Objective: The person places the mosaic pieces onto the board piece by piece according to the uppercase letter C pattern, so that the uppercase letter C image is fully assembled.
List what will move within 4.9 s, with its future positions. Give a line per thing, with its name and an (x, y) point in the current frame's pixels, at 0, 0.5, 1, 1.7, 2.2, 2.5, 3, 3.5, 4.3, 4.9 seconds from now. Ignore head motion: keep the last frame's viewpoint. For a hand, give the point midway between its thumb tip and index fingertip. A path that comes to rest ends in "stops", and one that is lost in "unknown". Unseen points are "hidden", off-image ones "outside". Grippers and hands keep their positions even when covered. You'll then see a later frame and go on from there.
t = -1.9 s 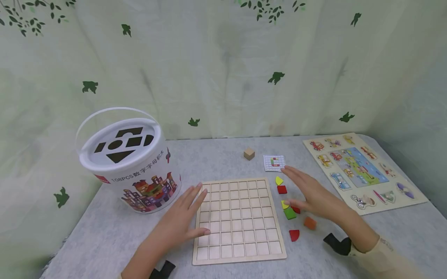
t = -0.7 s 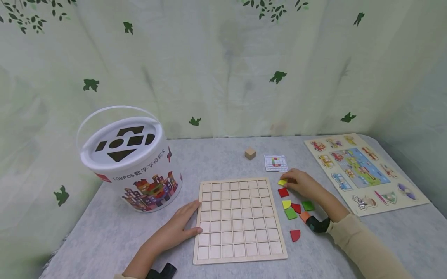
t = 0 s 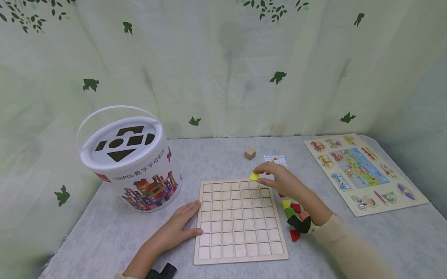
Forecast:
yellow quarter-circle tile: (254, 177) (227, 189) (228, 197) stops
red square tile: (281, 195) (281, 195) (281, 195) (281, 195) (281, 195) (282, 192) (281, 189) (258, 178) (239, 194) (238, 195)
right hand: (249, 177) (221, 189) (221, 196) (229, 188) (267, 187) (274, 190) (274, 189) (251, 180) (232, 195) (232, 194)

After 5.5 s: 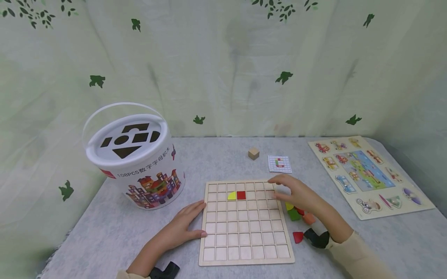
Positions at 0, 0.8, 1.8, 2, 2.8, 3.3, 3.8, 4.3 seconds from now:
yellow quarter-circle tile: (289, 206) (288, 204) (272, 187) (258, 183) (251, 194) stops
right hand: (263, 190) (277, 205) (262, 188) (249, 184) (243, 193) (244, 193) (271, 195) (285, 215)

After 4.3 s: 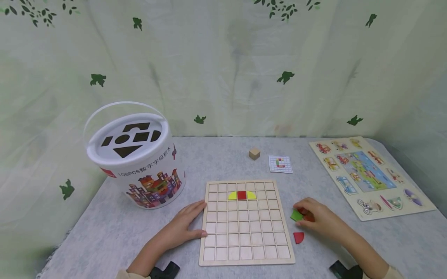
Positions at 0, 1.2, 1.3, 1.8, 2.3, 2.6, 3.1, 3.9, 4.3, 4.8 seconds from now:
green square tile: (297, 215) (252, 198) (245, 197) (235, 203) (233, 205) stops
green square tile: (312, 208) (312, 208) (312, 208) (312, 208) (312, 208) (312, 208) (312, 208) (312, 208) (314, 208) (289, 202)
right hand: (286, 215) (244, 199) (237, 198) (228, 203) (226, 205) (226, 206) (249, 196) (300, 204) (304, 208) (281, 203)

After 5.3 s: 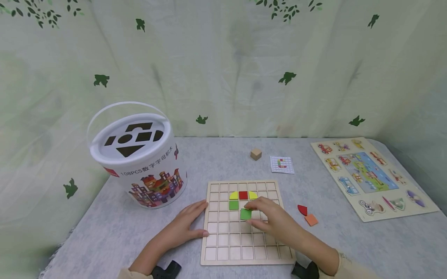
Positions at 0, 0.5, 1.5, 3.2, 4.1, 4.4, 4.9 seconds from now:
green square tile: (246, 214) (236, 216) stops
red quarter-circle tile: (300, 237) (300, 237) hidden (262, 221) (235, 225) stops
right hand: (240, 215) (229, 217) (241, 212) (254, 224) (226, 223) (226, 222) (227, 227)

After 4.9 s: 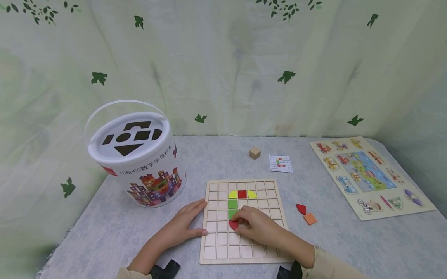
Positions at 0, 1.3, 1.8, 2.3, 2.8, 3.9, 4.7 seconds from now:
orange square tile: (310, 219) (309, 219) (308, 220) (265, 220) (245, 225) stops
right hand: (226, 227) (299, 221) (298, 221) (257, 222) (238, 226) (292, 208) unknown

